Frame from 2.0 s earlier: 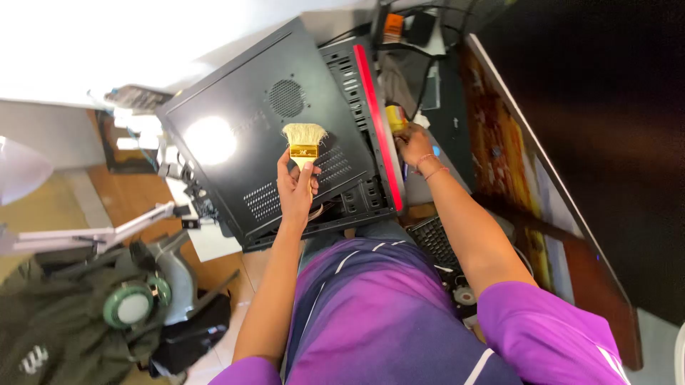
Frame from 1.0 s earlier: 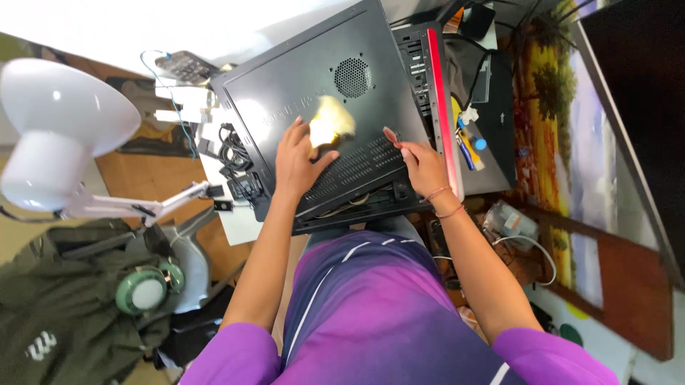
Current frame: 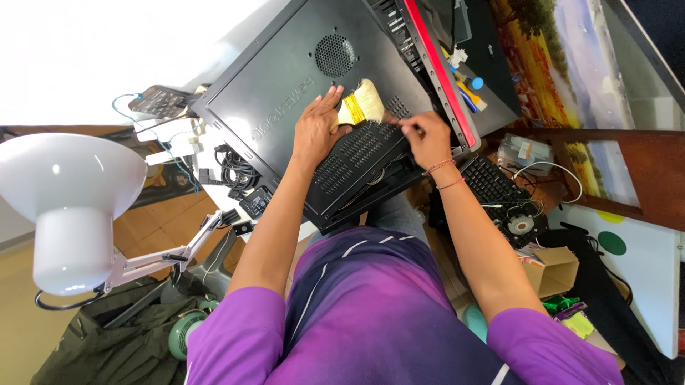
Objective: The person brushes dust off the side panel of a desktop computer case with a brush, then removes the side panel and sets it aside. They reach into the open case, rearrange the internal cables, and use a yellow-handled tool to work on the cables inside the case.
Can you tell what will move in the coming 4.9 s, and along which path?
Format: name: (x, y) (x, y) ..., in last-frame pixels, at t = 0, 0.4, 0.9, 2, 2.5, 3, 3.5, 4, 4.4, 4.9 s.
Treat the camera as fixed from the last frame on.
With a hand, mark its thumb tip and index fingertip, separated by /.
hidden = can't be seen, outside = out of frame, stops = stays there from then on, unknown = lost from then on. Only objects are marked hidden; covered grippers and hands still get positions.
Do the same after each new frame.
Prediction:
wide yellow paintbrush with red-tipped handle: (352, 110) (349, 100) (341, 91) stops
left hand: (348, 132)/(329, 132) (351, 122)/(336, 118) (350, 126)/(345, 86) (355, 129)/(358, 95) stops
right hand: (405, 127)/(403, 122) (410, 123)/(408, 116) (408, 125)/(405, 117) (405, 120)/(403, 112) (406, 123)/(404, 116) (405, 127)/(404, 120) (411, 128)/(410, 120) (416, 124)/(414, 119) (407, 136)/(406, 129) (406, 142)/(404, 135)

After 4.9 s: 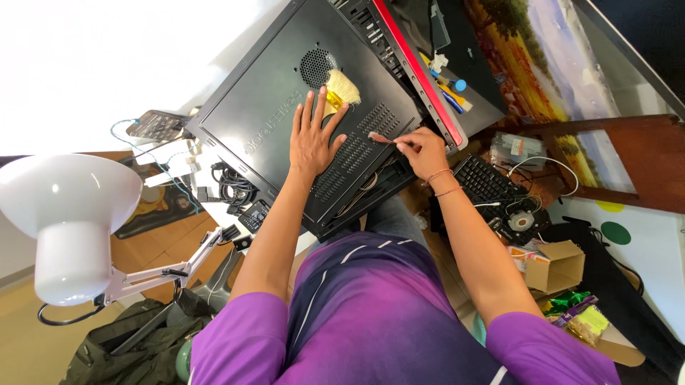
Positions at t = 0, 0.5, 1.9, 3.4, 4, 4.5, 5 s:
red toothbrush: (393, 141) (396, 143) (407, 125) (375, 136) (369, 138) (359, 149) (374, 148)
black computer case side panel: (305, 114) (305, 114) (305, 114) (308, 138) stops
left hand: (347, 135)/(347, 103) (347, 135)/(347, 103) (346, 138)/(344, 104) (321, 212)/(273, 216) stops
right hand: (399, 146)/(397, 140) (402, 147)/(399, 140) (412, 129)/(408, 125) (388, 130)/(382, 127) (382, 131)/(374, 126) (371, 141)/(363, 136) (386, 140)/(378, 135)

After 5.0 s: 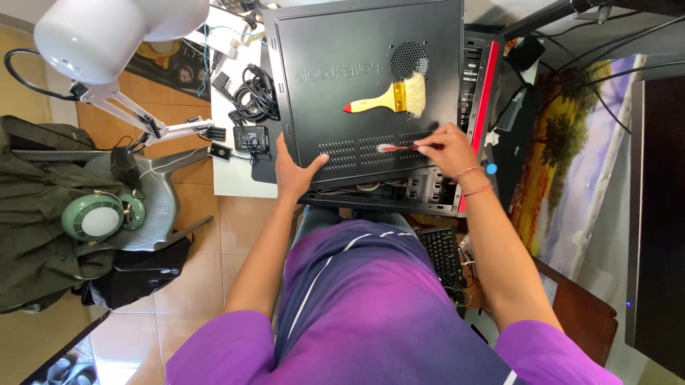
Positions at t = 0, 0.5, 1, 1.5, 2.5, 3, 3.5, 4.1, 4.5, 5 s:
red toothbrush: (406, 148) (408, 145) (402, 154) (413, 155) (416, 160) (410, 158) (384, 168) (383, 159) (362, 158) (362, 150)
left hand: (326, 157)/(289, 128) (328, 157)/(289, 128) (328, 158)/(289, 129) (328, 157)/(289, 129) (328, 156)/(291, 128) (301, 146)/(290, 129) (297, 148)/(291, 132) stops
right hand: (420, 150)/(418, 141) (423, 148)/(422, 139) (416, 156)/(414, 148) (427, 157)/(426, 149) (431, 162)/(429, 155) (423, 161)/(422, 153) (398, 169)/(395, 162) (396, 160)/(395, 153) (374, 159)/(372, 151) (375, 151)/(371, 143)

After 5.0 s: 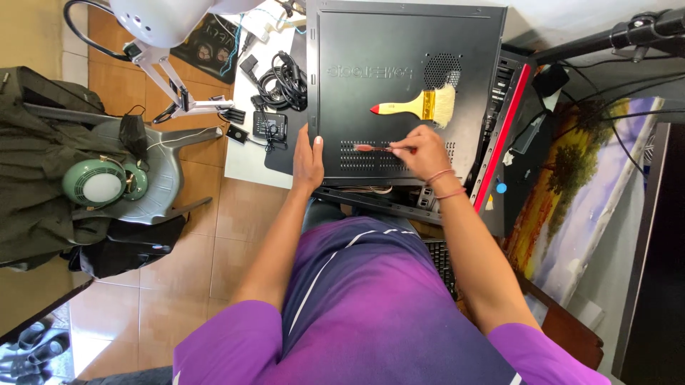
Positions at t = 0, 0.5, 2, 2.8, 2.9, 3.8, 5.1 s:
wide yellow paintbrush with red-tipped handle: (422, 105) (422, 105) (422, 105) (422, 105) (422, 105) (441, 101) (419, 158)
red toothbrush: (382, 149) (365, 149) (434, 153) (550, 173) (538, 181) hidden hidden
black computer case side panel: (401, 95) (404, 95) (396, 92) (414, 95) (414, 95) (414, 95) (388, 86)
left hand: (317, 138)/(312, 121) (318, 137)/(310, 121) (322, 134)/(314, 119) (396, 136)/(391, 110) (436, 144)/(440, 121) (493, 128)/(515, 89) (337, 113)/(308, 89)
right hand: (395, 152)/(393, 143) (377, 151)/(375, 144) (445, 160)/(447, 151) (546, 190)/(550, 181) (532, 197)/(535, 189) (548, 184)/(548, 179) (426, 157)/(444, 140)

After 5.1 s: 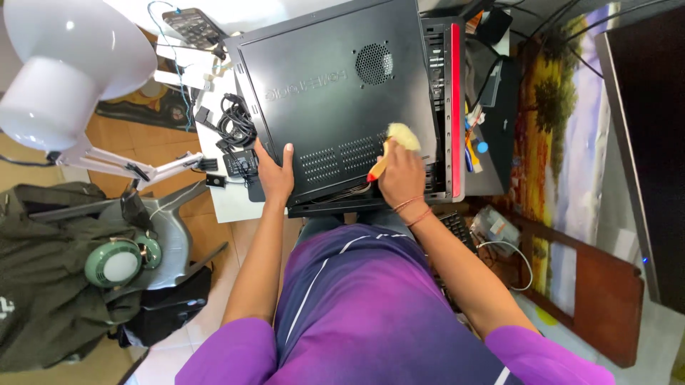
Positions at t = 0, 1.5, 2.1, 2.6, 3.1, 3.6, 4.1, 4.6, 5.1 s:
wide yellow paintbrush with red-tipped handle: (389, 155) (395, 157) (364, 159) (358, 155) (381, 160) (347, 160) (329, 158) (334, 165) (341, 167)
right hand: (384, 158)/(395, 136) (385, 163)/(393, 154) (349, 165)/(351, 152) (345, 164)/(346, 151) (369, 166)/(377, 150) (333, 166)/(337, 150) (314, 163)/(317, 150) (312, 177)/(314, 158) (328, 178)/(327, 159)

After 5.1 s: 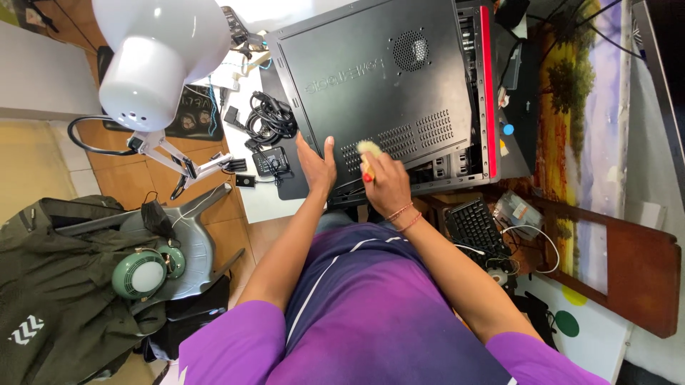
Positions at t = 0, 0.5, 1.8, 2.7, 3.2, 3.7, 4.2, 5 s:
wide yellow paintbrush with red-tipped handle: (368, 161) (366, 154) (336, 174) (298, 156) (292, 47) (369, 2) (536, 47) (519, 115)
black computer case side panel: (369, 94) (368, 96) (386, 91) (386, 86) (389, 89) (383, 94) (376, 87) (376, 87)
left hand: (330, 138)/(299, 129) (324, 142)/(294, 133) (360, 195)/(326, 184) (353, 198)/(318, 180) (354, 198)/(311, 168) (350, 199)/(310, 167) (363, 184)/(306, 146) (504, 80)/(495, 78)
right hand: (369, 168)/(367, 149) (366, 153)/(363, 140) (336, 172)/(328, 168) (304, 155)/(291, 155) (295, 33)/(287, 28) outside (568, 9)/(550, 28) (508, 124)/(516, 112)

